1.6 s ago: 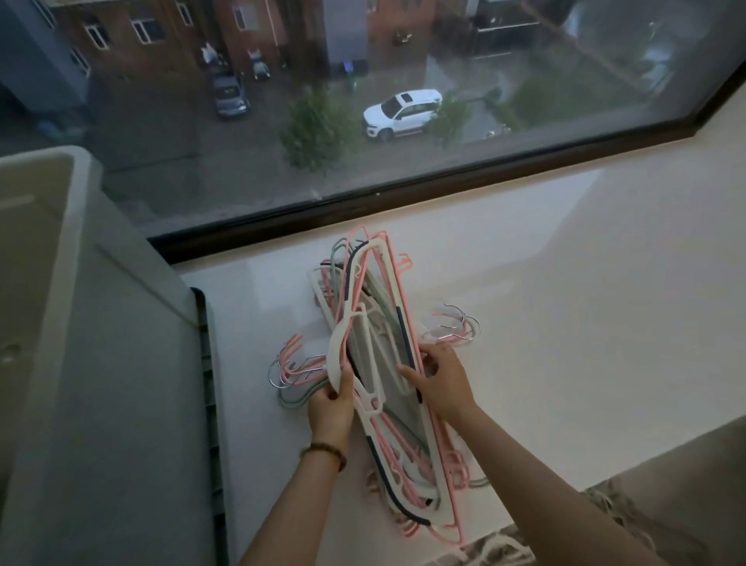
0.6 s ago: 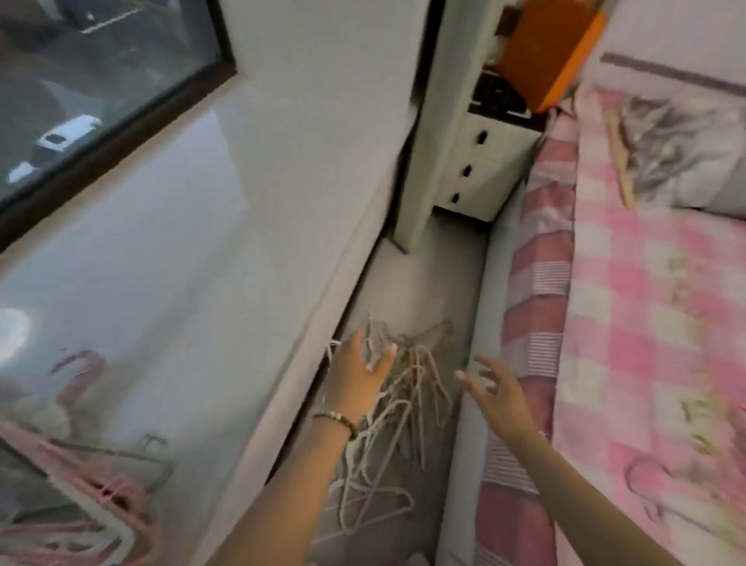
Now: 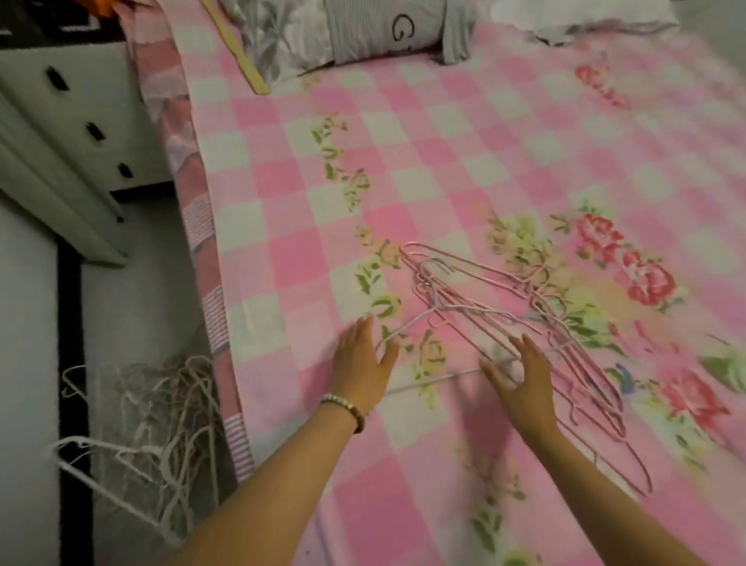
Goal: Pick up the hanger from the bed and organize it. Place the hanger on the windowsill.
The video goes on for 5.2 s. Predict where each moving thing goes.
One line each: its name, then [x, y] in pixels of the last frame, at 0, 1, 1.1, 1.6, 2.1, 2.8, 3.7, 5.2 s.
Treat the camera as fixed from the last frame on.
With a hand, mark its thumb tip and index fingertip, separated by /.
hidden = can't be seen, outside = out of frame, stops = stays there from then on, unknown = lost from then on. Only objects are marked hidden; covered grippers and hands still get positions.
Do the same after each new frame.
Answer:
grey wire hanger: [455, 344] [450, 353] [450, 356] [465, 344] [437, 331] [432, 354] [417, 389] outside
bunch of pink wire hangers: [536, 344] [536, 344] [536, 344] [536, 344] [536, 344] [471, 394] [431, 407] hidden
left hand: [396, 337]/[373, 310] [515, 328]/[501, 311] [509, 339]/[504, 311] [528, 318]/[530, 325] [548, 276]/[550, 269] [468, 394]/[463, 429] [398, 386]/[390, 364] unknown
right hand: [479, 363]/[503, 338] [562, 387]/[558, 394] [552, 395]/[557, 398] [578, 384]/[591, 366] [528, 369]/[517, 357] [505, 395]/[520, 398] [468, 408]/[461, 422] unknown

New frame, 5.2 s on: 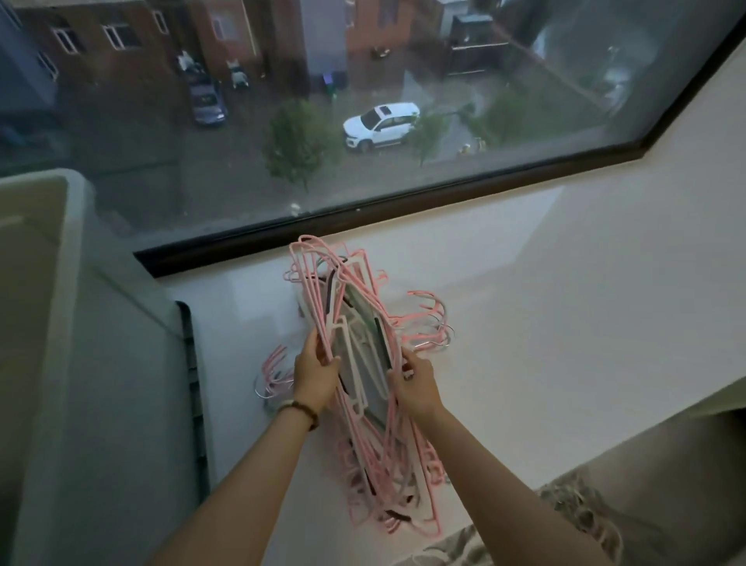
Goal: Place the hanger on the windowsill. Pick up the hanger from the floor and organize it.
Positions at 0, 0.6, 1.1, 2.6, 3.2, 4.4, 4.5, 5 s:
bunch of pink wire hangers: [359, 373] [380, 363] hidden hidden hidden hidden hidden hidden
bunch of white plastic hangers: outside outside outside outside [493, 549] [506, 556] [509, 558] outside
white plastic hanger: [510, 486] [510, 486] [510, 486] [510, 486] [510, 486] [510, 486] [510, 486] [492, 511]
left hand: [337, 357]/[325, 321] [539, 385]/[532, 360] [569, 560]/[555, 548] [479, 550]/[480, 559] [499, 498]/[503, 507] [507, 527]/[503, 537] [511, 528]/[506, 540] [502, 505]/[493, 508]
right hand: [390, 372]/[381, 351] [572, 411]/[571, 403] outside outside outside [498, 560]/outside [504, 559]/outside outside

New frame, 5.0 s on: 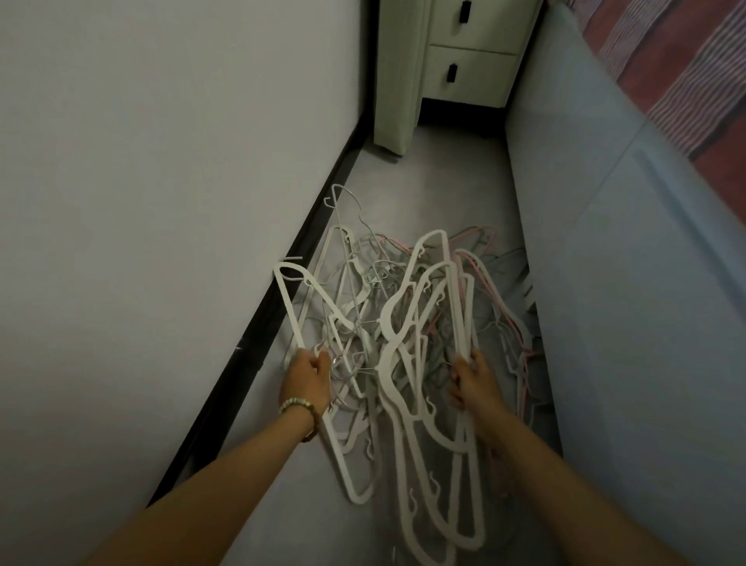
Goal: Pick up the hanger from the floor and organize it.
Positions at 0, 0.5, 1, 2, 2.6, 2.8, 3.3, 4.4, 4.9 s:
bunch of white plastic hangers: [431, 391] [448, 380] [455, 364] [419, 394] [440, 399] [453, 337] [435, 321] [461, 338] [452, 347]
white plastic hanger: [332, 373] [332, 365] [319, 337] [411, 383] hidden hidden hidden hidden hidden
white plastic hanger: [338, 280] [338, 280] [338, 280] [338, 280] [338, 280] [338, 280] [338, 280] [338, 280] [318, 283]
white wire hanger: [358, 239] [358, 239] [358, 239] [358, 239] [358, 239] [358, 239] [358, 239] [366, 267] [354, 270]
left hand: [325, 345]/[323, 365] [317, 365]/[309, 342] [305, 331]/[297, 315] [445, 356]/[450, 345] [410, 383]/[401, 381] [424, 369]/[402, 334] [411, 368]/[376, 336] [360, 346]/[367, 327] [329, 335]/[321, 350]
right hand: [454, 354]/[450, 347] [468, 344]/[460, 329] [484, 326]/[471, 318] [450, 346]/[445, 349] [457, 366]/[459, 364] [471, 318]/[470, 342] [419, 329]/[445, 343] [484, 320]/[459, 322] [476, 327]/[452, 328]

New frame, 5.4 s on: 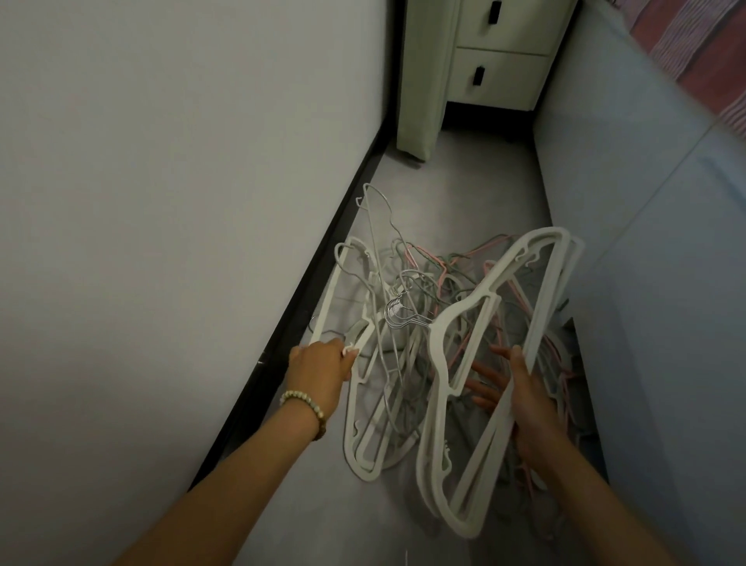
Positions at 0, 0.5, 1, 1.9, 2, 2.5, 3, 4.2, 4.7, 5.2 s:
bunch of white plastic hangers: [484, 368] [479, 374] [497, 346] [509, 337] [507, 341] [508, 338] [510, 356] [515, 359] [518, 362] [548, 333]
white plastic hanger: [347, 315] [351, 352] [364, 301] [344, 344] [342, 347] [392, 305] [451, 313] [367, 405] [367, 408] [366, 419]
white wire hanger: [388, 280] [388, 280] [388, 280] [388, 280] [388, 280] [436, 267] [487, 252] [467, 251] stops
left hand: [352, 339]/[344, 358] [345, 380]/[324, 366] [337, 322]/[348, 310] [323, 389]/[333, 392] [321, 392]/[328, 394] [388, 335]/[391, 305] [437, 405]/[426, 362] [320, 366]/[336, 371] [400, 336]/[394, 321] [403, 365]/[382, 363]
right hand: [510, 344]/[485, 349] [501, 349]/[477, 356] [518, 333]/[499, 351] [527, 326]/[508, 333] [526, 329]/[501, 332] [524, 328]/[499, 327] [532, 334]/[512, 331] [541, 328]/[528, 322] [551, 332]/[538, 327] [580, 313]/[569, 307]

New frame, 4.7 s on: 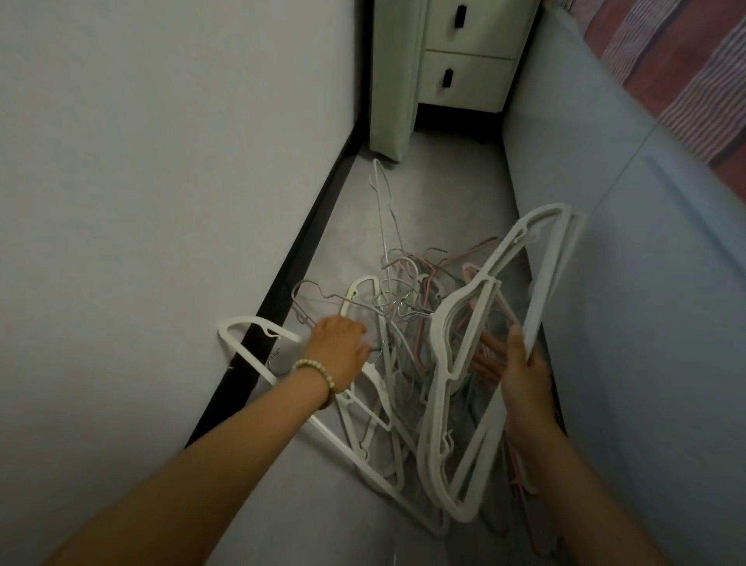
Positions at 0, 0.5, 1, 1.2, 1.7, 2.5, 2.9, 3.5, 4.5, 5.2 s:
bunch of white plastic hangers: [484, 356] [511, 326] [502, 319] [499, 322] [488, 364] [449, 399] [451, 397] [455, 379] [438, 401] [450, 408]
white plastic hanger: [338, 408] [336, 419] [242, 375] [283, 335] [326, 301] [398, 369] [436, 397] hidden hidden hidden
grey wire hanger: [367, 333] [367, 333] [367, 333] [367, 333] [367, 333] [367, 333] [367, 333] [337, 356] [352, 326] [317, 346]
left hand: [371, 336]/[366, 321] [375, 364]/[355, 363] [310, 286]/[304, 311] [298, 241]/[304, 264] [297, 253]/[315, 265] [373, 312]/[393, 318] [398, 340]/[391, 342] [358, 322]/[366, 308] [367, 318]/[376, 293] [358, 346]/[376, 319]
right hand: [513, 326]/[502, 321] [539, 307]/[530, 302] [523, 292]/[512, 287] [512, 291]/[499, 286] [508, 323]/[497, 324] [487, 366]/[448, 380] [469, 373]/[459, 388] [486, 343]/[478, 350] [456, 391]/[448, 394] [475, 385]/[465, 400]

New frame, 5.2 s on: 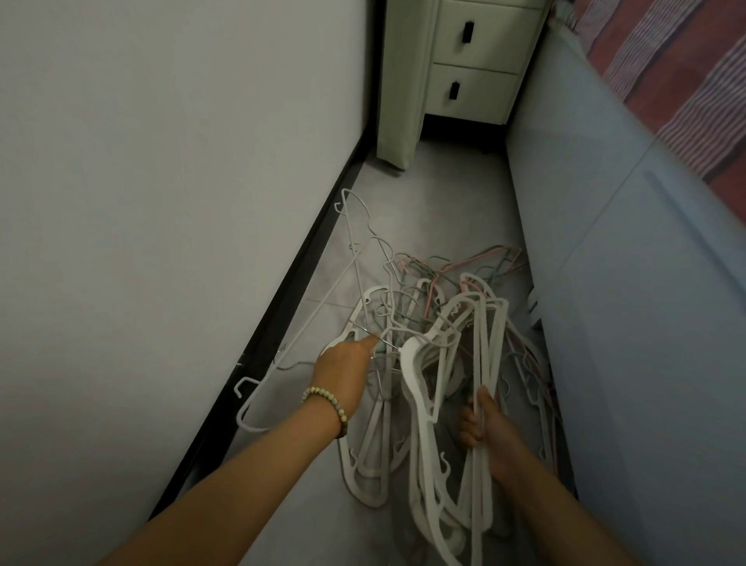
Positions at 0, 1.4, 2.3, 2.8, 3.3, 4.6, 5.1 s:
bunch of white plastic hangers: [452, 408] [447, 413] [446, 413] [453, 396] [460, 354] [490, 330] [525, 304]
grey wire hanger: [332, 338] [346, 291] [443, 405] [450, 398] [456, 354] [489, 337] [523, 309]
white wire hanger: [371, 274] [371, 274] [371, 274] [371, 274] [378, 280] [374, 289] [402, 268]
left hand: [364, 346]/[382, 320] [306, 268]/[320, 249] [431, 404]/[404, 387] [441, 395]/[417, 373] [381, 355]/[385, 353] [363, 337]/[360, 339] [374, 309]/[380, 306]
right hand: [477, 387]/[467, 401] [430, 387]/[424, 377] [456, 421]/[491, 393] [473, 378]/[480, 378] [472, 339]/[469, 349] [504, 316]/[501, 333] [531, 301]/[527, 317]

